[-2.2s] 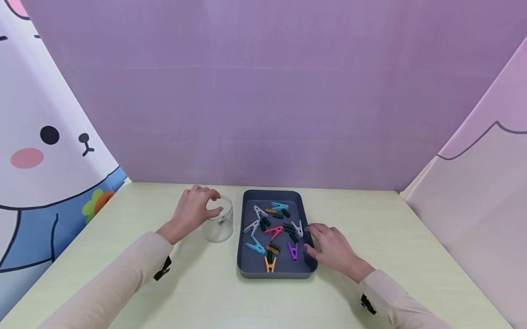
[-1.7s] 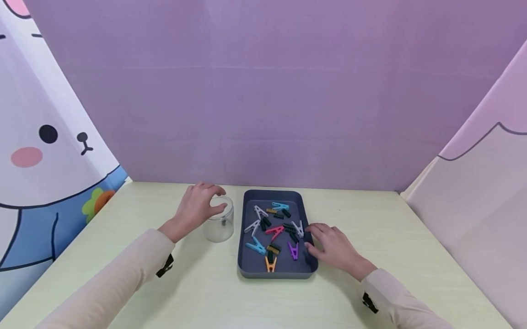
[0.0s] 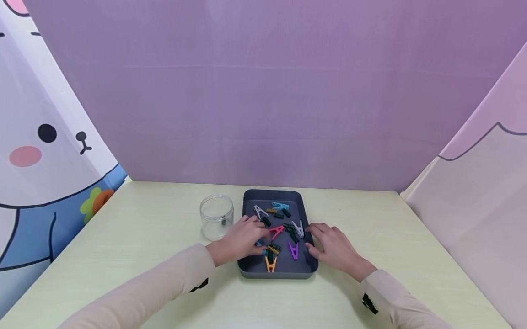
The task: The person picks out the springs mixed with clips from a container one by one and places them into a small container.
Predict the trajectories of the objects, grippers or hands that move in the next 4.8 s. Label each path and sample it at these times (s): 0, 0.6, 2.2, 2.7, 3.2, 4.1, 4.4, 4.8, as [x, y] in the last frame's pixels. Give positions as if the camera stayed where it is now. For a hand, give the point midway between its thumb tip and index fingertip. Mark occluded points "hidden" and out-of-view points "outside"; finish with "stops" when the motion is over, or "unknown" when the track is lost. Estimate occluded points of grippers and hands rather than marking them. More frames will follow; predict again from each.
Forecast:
gold spring: [273, 249] [274, 249] [274, 244] [268, 229] [255, 212] [223, 200] [220, 204] [215, 205]
left hand: [267, 247] [268, 251] [268, 244] [261, 229] [248, 214] [216, 203] [214, 205] [213, 206]

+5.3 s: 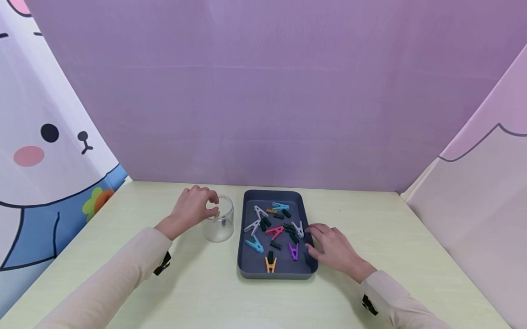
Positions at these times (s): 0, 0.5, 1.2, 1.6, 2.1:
left hand: [215, 207] [215, 206] [227, 203] [248, 218] unknown

